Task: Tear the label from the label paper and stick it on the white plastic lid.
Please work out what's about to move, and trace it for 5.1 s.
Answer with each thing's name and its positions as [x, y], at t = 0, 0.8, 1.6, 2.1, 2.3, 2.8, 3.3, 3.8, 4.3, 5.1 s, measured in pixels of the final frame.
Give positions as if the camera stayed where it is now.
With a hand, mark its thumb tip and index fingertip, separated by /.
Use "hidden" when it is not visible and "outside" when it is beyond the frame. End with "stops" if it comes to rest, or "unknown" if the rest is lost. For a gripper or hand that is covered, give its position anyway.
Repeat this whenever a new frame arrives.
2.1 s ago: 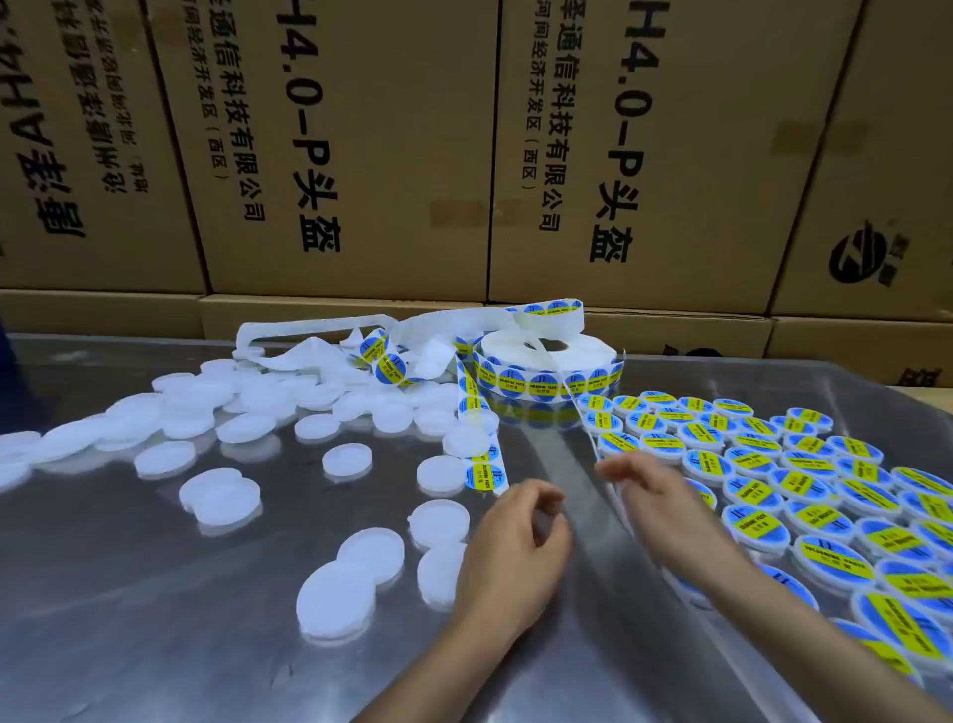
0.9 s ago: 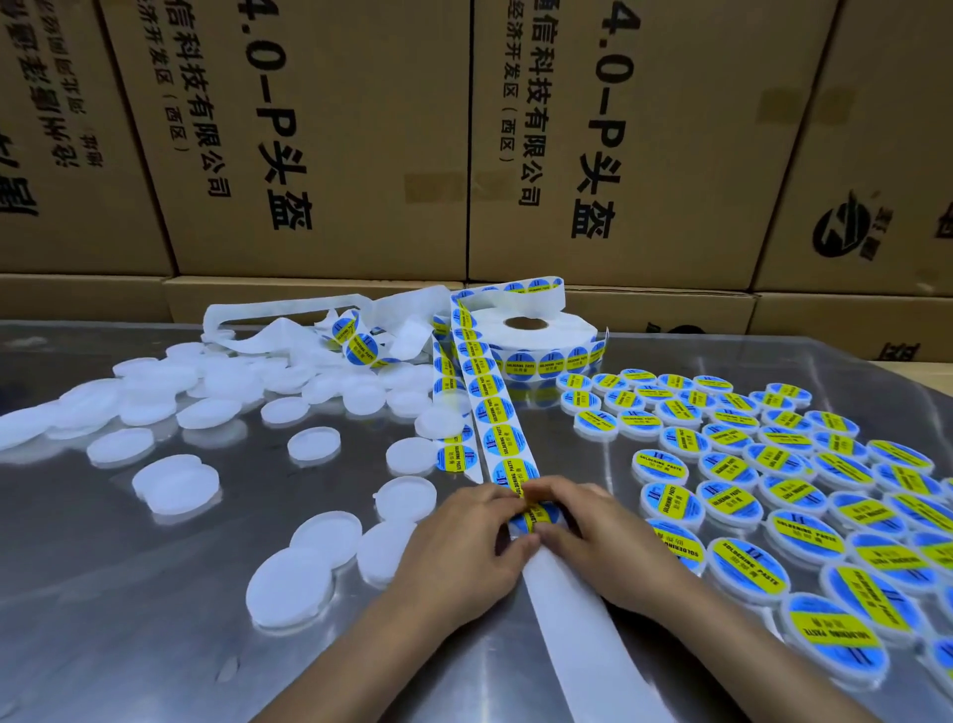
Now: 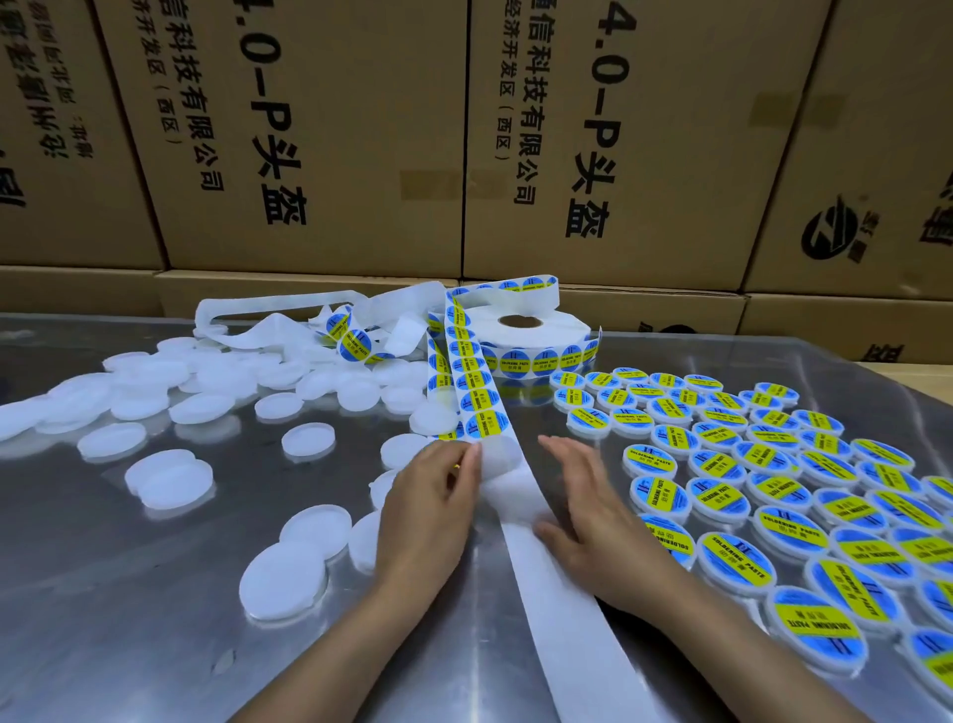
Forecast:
label backing strip with round stickers: [514, 489] [546, 553] stops
white plastic lid: [371, 541] [371, 541] [496, 525] [520, 501] [519, 505] [525, 509] [519, 502] [542, 505] [556, 507] [586, 487]
white plastic lid: [393, 490] [393, 490] [471, 481] hidden hidden hidden hidden hidden [460, 482] [477, 488]
round blue and yellow label: [463, 467] [545, 475] [535, 475] [528, 491] [526, 495] [527, 499] [521, 493] [544, 497] [558, 503] [585, 486]
left hand: [474, 444]/[488, 471] [513, 523]/[456, 497] [522, 519]/[482, 460] [555, 523]/[521, 460] [557, 525]/[523, 462] [564, 527]/[528, 469] [560, 516]/[522, 468] [557, 530]/[529, 468] [580, 523]/[559, 446] [506, 508]/[482, 508]
right hand: [534, 518]/[532, 438] [561, 457]/[546, 472] [554, 461]/[545, 468] [545, 479]/[548, 490] [543, 485]/[549, 496] [539, 483]/[545, 498] [523, 484]/[533, 484] [495, 514]/[495, 500] [565, 436]/[517, 471] [597, 465]/[608, 448]

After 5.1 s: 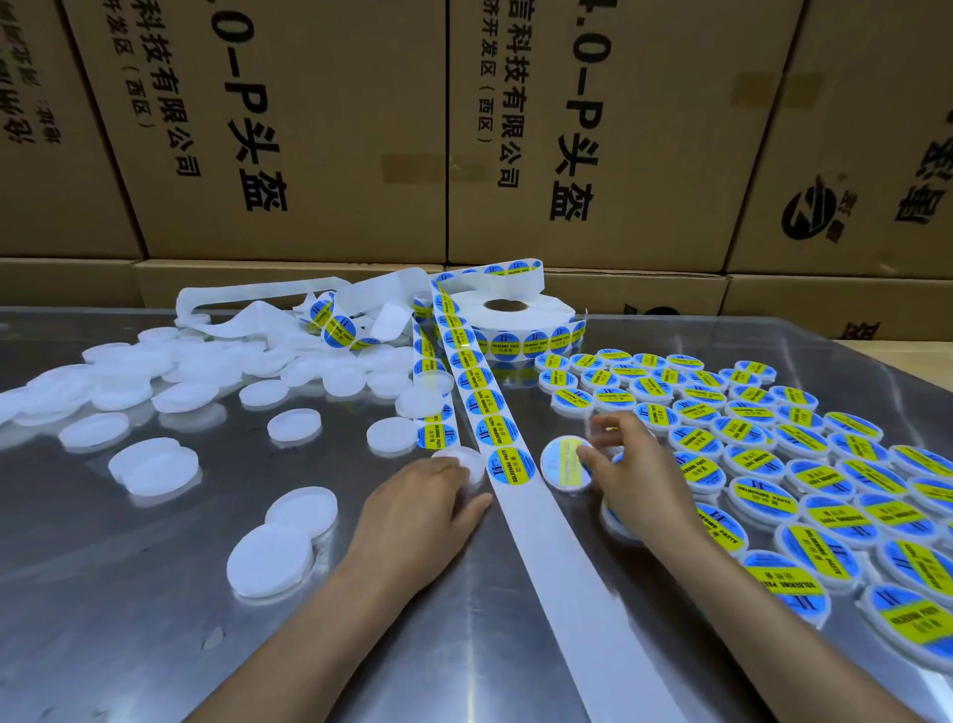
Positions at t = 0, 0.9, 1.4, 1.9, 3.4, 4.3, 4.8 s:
label backing strip with round stickers: [521, 495] [521, 495] [512, 492] [511, 479] [516, 550] stops
white plastic lid: [566, 462] [619, 448] stops
white plastic lid: [460, 467] [449, 500] [450, 511] [451, 524] [445, 497] [490, 467] [491, 467]
round blue and yellow label: [566, 462] [619, 445] stops
round blue and yellow label: [511, 467] [511, 467] [508, 489] [493, 451] [515, 460] [492, 460] [493, 462]
left hand: [490, 485]/[466, 487] [440, 442]/[442, 469] [511, 493]/[511, 474] [483, 449]/[489, 456] [484, 493]/[448, 456] [526, 486]/[479, 366] [534, 484]/[480, 369]
right hand: [579, 442]/[589, 425] [514, 486]/[509, 434] [509, 492]/[495, 439] [524, 494]/[513, 428] [528, 449]/[529, 438] [508, 451]/[488, 453] [510, 450]/[498, 452]

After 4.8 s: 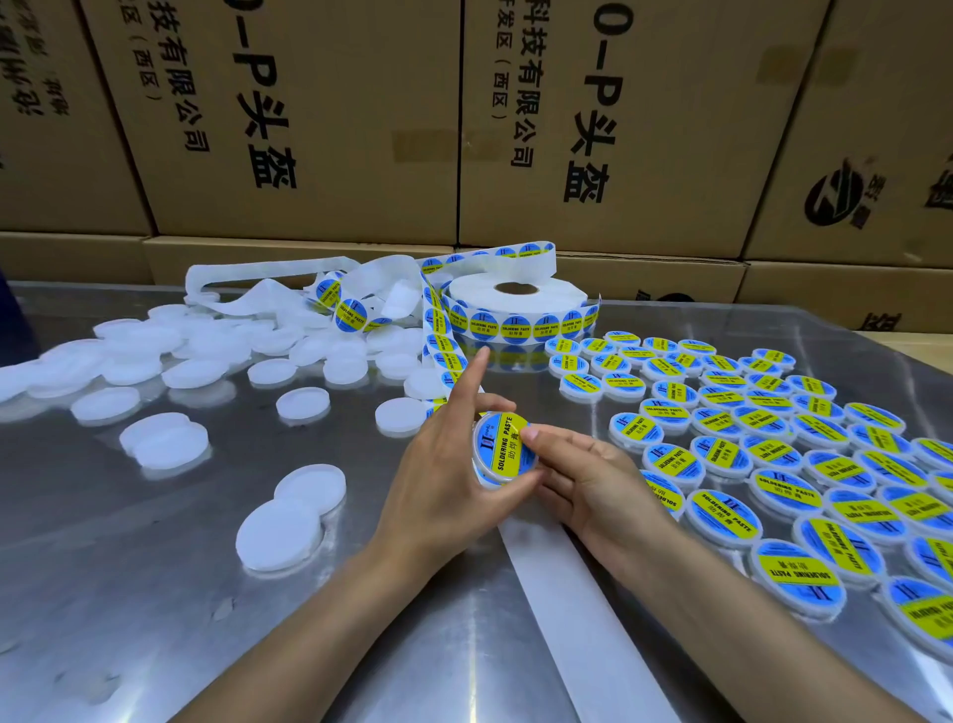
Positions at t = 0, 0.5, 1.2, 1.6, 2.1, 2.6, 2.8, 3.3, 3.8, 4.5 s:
label backing strip with round stickers: [524, 522] [524, 522] [524, 522] [524, 522] [524, 522] [524, 522] [524, 522] [524, 522] [522, 481] [521, 483]
white plastic lid: [503, 449] [503, 447] [530, 453] [547, 451] [548, 447] [572, 451] [557, 449] [600, 426] stops
white plastic lid: [310, 489] [310, 489] [310, 489] [310, 489] [310, 489] [310, 489] [310, 489] [406, 445] [417, 448] [417, 448]
white plastic lid: [278, 535] [278, 535] [278, 535] [278, 535] [278, 535] [278, 535] [278, 535] [370, 466] [378, 467] [378, 467]
round blue and yellow label: [505, 444] [505, 444] [530, 451] [552, 451] [549, 444] [572, 448] [557, 446] [600, 422] stops
left hand: [546, 467]/[493, 349] [547, 465]/[494, 347] [567, 477]/[520, 350] [534, 458]/[553, 412] [550, 464]/[561, 440] [471, 488]/[423, 455] [459, 483]/[396, 448] [481, 458]/[472, 433] [527, 481]/[514, 448] [536, 502]/[515, 455]
right hand: [522, 432]/[509, 434] [518, 433]/[523, 411] [531, 401]/[484, 455] [560, 395]/[502, 420] [558, 414]/[503, 449] [593, 407]/[597, 422] [593, 427]/[590, 414] [567, 446]/[579, 409] [529, 471]/[513, 434] [530, 448]/[528, 447]

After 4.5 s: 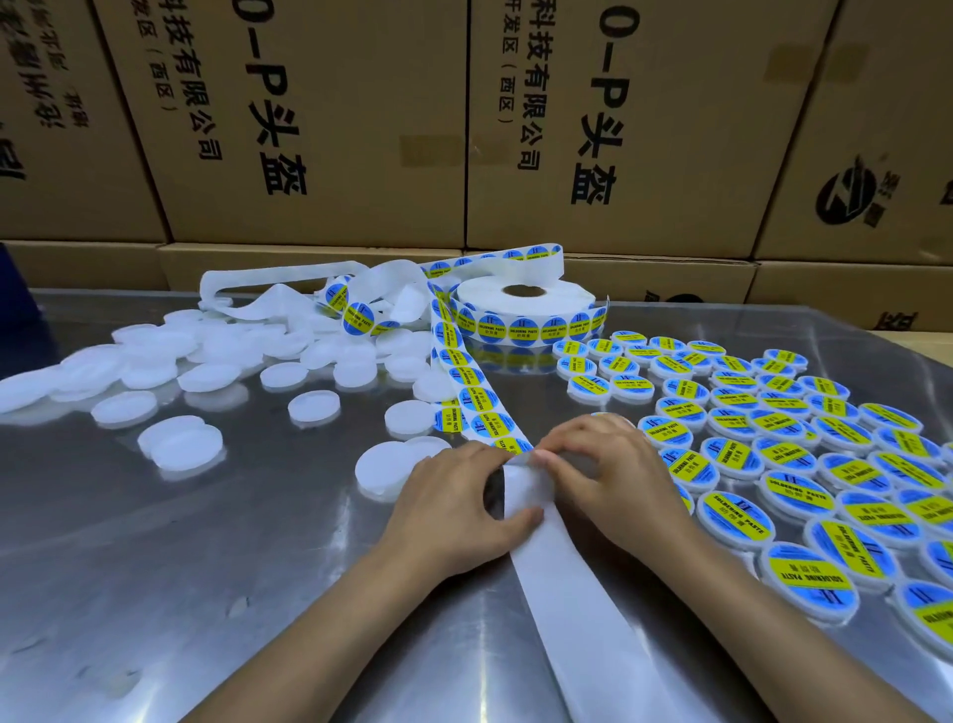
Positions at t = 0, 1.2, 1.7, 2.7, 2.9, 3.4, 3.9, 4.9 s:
label backing strip with round stickers: [527, 484] [525, 511] stops
white plastic lid: [426, 450] hidden [469, 429] [519, 447] [520, 448] [516, 440] [547, 446] [565, 473]
round blue and yellow label: [524, 459] [536, 418] [535, 426] [522, 444] [521, 445] [518, 437] [547, 444] [565, 470]
left hand: [544, 504]/[523, 457] [476, 447]/[455, 458] [470, 396]/[467, 443] [488, 405]/[518, 427] [489, 403]/[521, 426] [486, 404]/[522, 427] [511, 406]/[553, 434] [584, 495]/[589, 457]
right hand: [538, 450]/[536, 449] [559, 407]/[556, 417] [549, 423]/[551, 413] [536, 438]/[525, 441] [537, 439]/[528, 444] [525, 434]/[534, 433] [495, 468]/[515, 396] [586, 403]/[566, 478]

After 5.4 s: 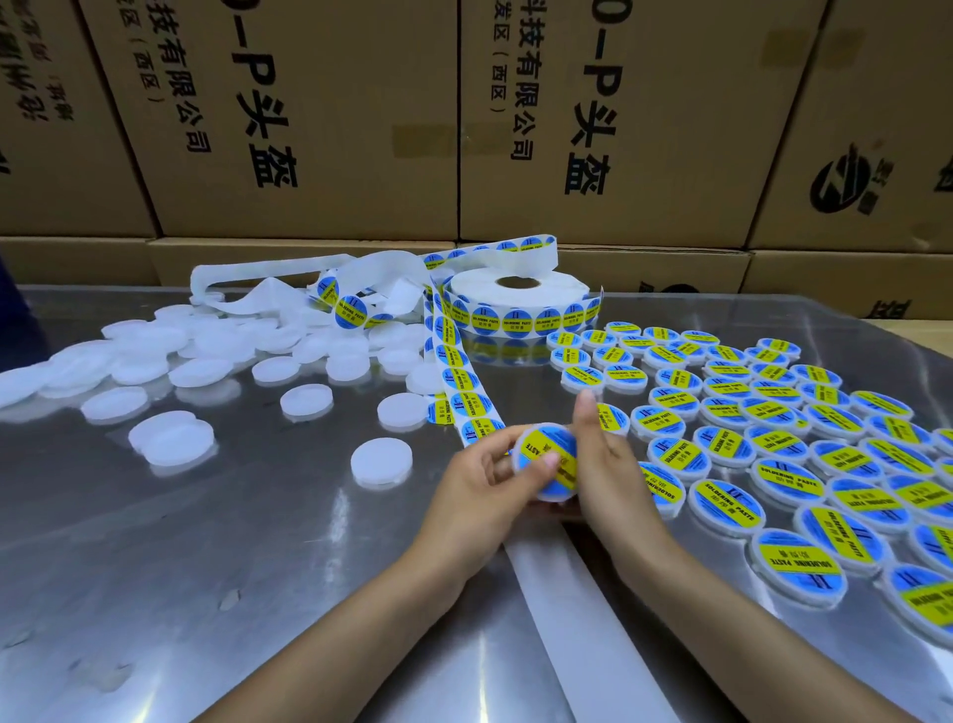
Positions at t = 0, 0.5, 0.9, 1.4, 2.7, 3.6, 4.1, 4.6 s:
label backing strip with round stickers: [533, 534] [533, 534] [533, 534] [533, 534] [532, 492] [514, 519] stops
white plastic lid: [548, 462] [539, 453] [545, 437] [607, 420] hidden hidden [611, 419] [611, 419]
white plastic lid: [381, 462] [381, 462] [381, 462] [381, 462] [381, 462] [429, 439] [506, 441] [511, 439]
round blue and yellow label: [548, 461] [539, 451] [547, 435] [607, 417] hidden hidden [611, 416] [611, 416]
round blue and yellow label: [502, 465] [502, 465] [502, 465] [502, 465] [550, 415] [526, 419] [508, 436] [513, 434]
left hand: [550, 453]/[563, 434] [504, 441]/[501, 429] [530, 486]/[492, 415] [529, 487]/[495, 434] [548, 535]/[504, 435] [459, 451]/[423, 383] [537, 468]/[504, 356] [545, 470]/[498, 350]
right hand: [565, 392]/[525, 452] [535, 422]/[534, 435] [549, 439]/[542, 427] [565, 443]/[581, 408] [575, 395]/[564, 414] [537, 418]/[547, 425] [530, 424]/[513, 430] [530, 423]/[526, 426]

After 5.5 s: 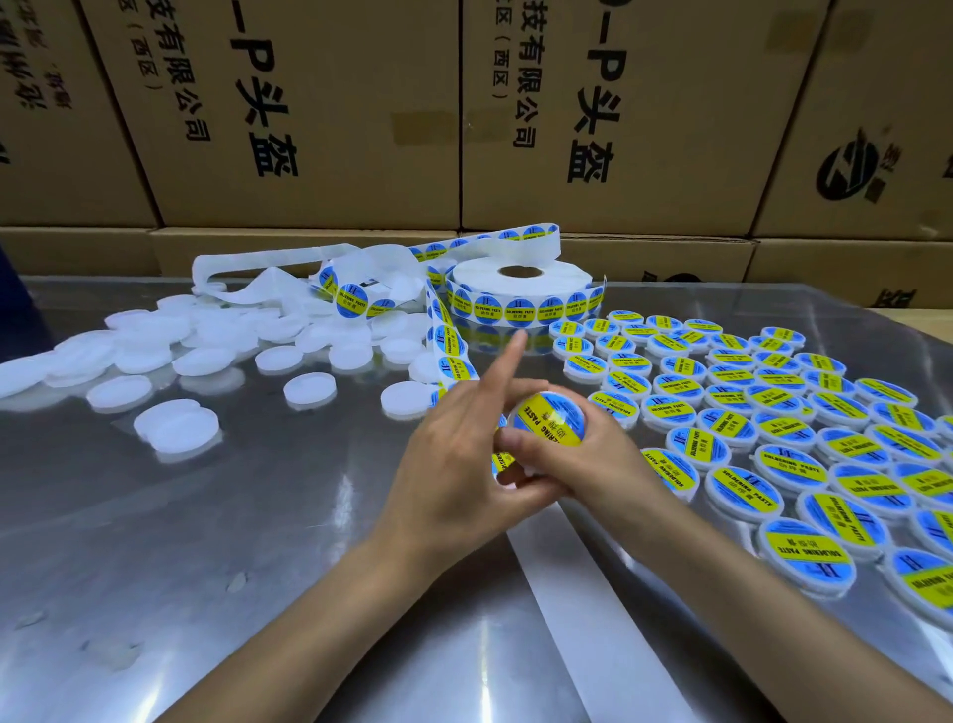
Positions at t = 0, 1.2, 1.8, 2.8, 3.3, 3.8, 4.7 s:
label backing strip with round stickers: [536, 519] [536, 519] [536, 519] [546, 493] [538, 474] [527, 459] [518, 494]
white plastic lid: [546, 423] [555, 417] [550, 453] [592, 413] [592, 413] [592, 413] hidden
white plastic lid: [407, 398] [407, 398] [421, 419] [476, 494] stops
round blue and yellow label: [546, 420] [555, 414] [550, 451] [592, 410] [592, 410] [592, 410] hidden
round blue and yellow label: [498, 453] [498, 453] [498, 453] [531, 460] [528, 448] [466, 373] [521, 413]
left hand: [566, 461]/[521, 330] [538, 446]/[537, 444] [440, 429]/[421, 426] [532, 483]/[524, 429] [528, 453]/[529, 449] [444, 364]/[457, 384] [538, 444]/[499, 423]
right hand: [492, 432]/[496, 398] [563, 390]/[540, 434] [572, 414]/[568, 415] [525, 475]/[520, 421] [519, 453]/[517, 429] [518, 482]/[536, 395] [541, 406]/[538, 421]

